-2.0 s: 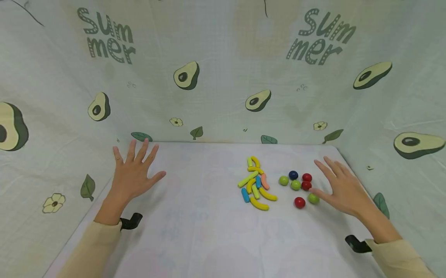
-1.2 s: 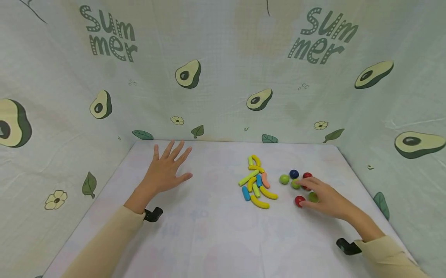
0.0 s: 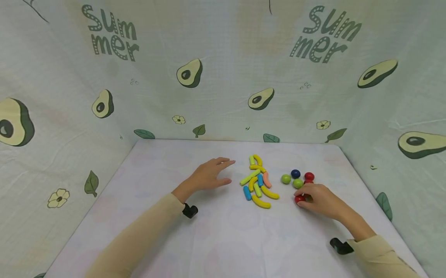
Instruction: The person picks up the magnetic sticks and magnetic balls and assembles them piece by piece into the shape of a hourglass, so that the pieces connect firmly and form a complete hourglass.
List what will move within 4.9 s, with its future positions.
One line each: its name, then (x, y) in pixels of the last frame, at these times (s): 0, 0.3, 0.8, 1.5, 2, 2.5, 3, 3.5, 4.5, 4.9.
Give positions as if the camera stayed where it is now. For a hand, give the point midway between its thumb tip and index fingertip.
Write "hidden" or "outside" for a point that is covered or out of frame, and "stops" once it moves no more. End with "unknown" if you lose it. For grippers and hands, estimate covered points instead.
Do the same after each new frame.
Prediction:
red magnetic ball: (300, 199) (298, 199) (298, 199) (298, 199) (297, 199) (297, 200) (297, 200) (297, 199) (233, 173) (227, 176)
curved yellow magnetic stick: (252, 182) (252, 182) (252, 182) (253, 180) (253, 180) (248, 176) (240, 176) (216, 177) stops
left hand: (234, 173) (247, 181) (256, 183) (257, 184) (255, 182) (250, 178) (240, 179) (217, 179) stops
right hand: (300, 204) (299, 203) (299, 203) (299, 204) (299, 204) (298, 204) (298, 204) (298, 204) (233, 174) (227, 176)

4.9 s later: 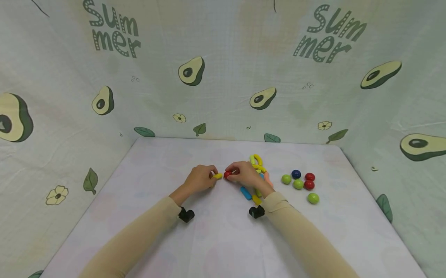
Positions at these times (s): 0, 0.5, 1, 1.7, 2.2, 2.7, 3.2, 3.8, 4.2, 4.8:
red magnetic ball: (228, 175) (226, 174) (221, 176) (219, 176) (219, 176) (219, 175) (218, 175) (216, 177) (213, 184) (213, 185)
curved yellow magnetic stick: (216, 177) (216, 178) (212, 187) (211, 187) (211, 188) (212, 188) (211, 188) (210, 190) (209, 196) (211, 197)
curved yellow magnetic stick: (259, 167) (259, 167) (259, 167) (259, 167) (258, 165) (246, 164) (231, 170) (226, 172) (221, 175) (220, 175)
right hand: (227, 175) (226, 175) (222, 176) (259, 166) (262, 167) (250, 165) (234, 171) (231, 173) (225, 175) (236, 168)

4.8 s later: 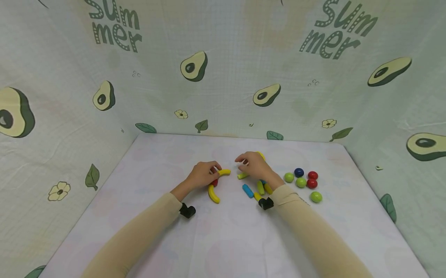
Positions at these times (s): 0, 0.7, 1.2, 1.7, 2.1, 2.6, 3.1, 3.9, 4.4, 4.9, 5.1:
curved yellow magnetic stick: (213, 195) (213, 194) (213, 195) (213, 195) (213, 194) (213, 194) (215, 194) (215, 194) (219, 196) (224, 197) (224, 197)
dark blue magnetic ball: (299, 172) (299, 172) (299, 172) (299, 172) (299, 172) (291, 166) (250, 162) (231, 170) (228, 168) stops
right hand: (238, 166) (262, 158) (267, 159) (270, 160) (295, 169) (291, 167) (251, 162) (231, 170) (229, 169) stops

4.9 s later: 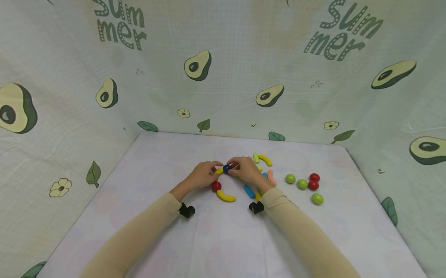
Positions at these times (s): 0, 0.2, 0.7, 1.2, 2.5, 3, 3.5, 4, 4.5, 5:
red magnetic ball: (216, 186) (216, 186) (216, 186) (217, 186) (215, 186) (214, 190) (215, 197) (224, 201) stops
curved yellow magnetic stick: (225, 197) (225, 197) (225, 197) (225, 197) (224, 196) (226, 199) (228, 202) (238, 203) stops
curved yellow magnetic stick: (218, 173) (218, 173) (218, 172) (218, 173) (216, 173) (212, 181) (209, 188) (213, 194) stops
dark blue magnetic ball: (227, 168) (227, 168) (226, 169) (227, 169) (224, 169) (220, 170) (214, 171) (215, 181) stops
curved yellow magnetic stick: (266, 159) (266, 159) (264, 156) (266, 159) (236, 166) (231, 167) (225, 170) stops
right hand: (228, 169) (228, 170) (261, 158) (269, 160) (239, 168) (234, 168) (229, 170) (227, 171) (257, 168) (288, 180)

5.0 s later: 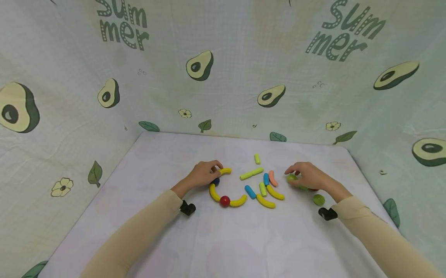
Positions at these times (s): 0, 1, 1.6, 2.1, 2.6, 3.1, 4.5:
red magnetic ball: (224, 202) (225, 200) (226, 201) (226, 201) (227, 200) (232, 195) (238, 190)
curved yellow magnetic stick: (239, 202) (239, 200) (240, 199) (238, 198) (239, 194) (239, 183) (238, 177)
curved yellow magnetic stick: (214, 194) (213, 193) (214, 196) (212, 197) (213, 197) (218, 196) (225, 194)
green magnetic ball: (291, 179) (238, 170) (230, 171) (226, 171) (225, 171) (225, 171) (229, 172)
right hand: (290, 181) (238, 172) (229, 172) (237, 186) (241, 197) (236, 181) (249, 191)

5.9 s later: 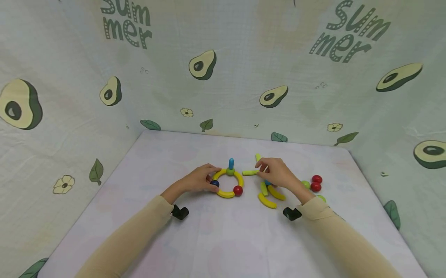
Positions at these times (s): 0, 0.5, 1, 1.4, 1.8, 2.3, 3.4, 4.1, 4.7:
short light green magnetic stick: (264, 188) (261, 187) (245, 179) (242, 182) stops
short light green magnetic stick: (249, 173) (249, 173) (249, 173) (249, 173) (249, 173) (249, 173) (228, 169) (217, 177) (217, 176)
right hand: (258, 174) (261, 190) (247, 181) (243, 183) (243, 183) (252, 173) (229, 173) (219, 180) (239, 172)

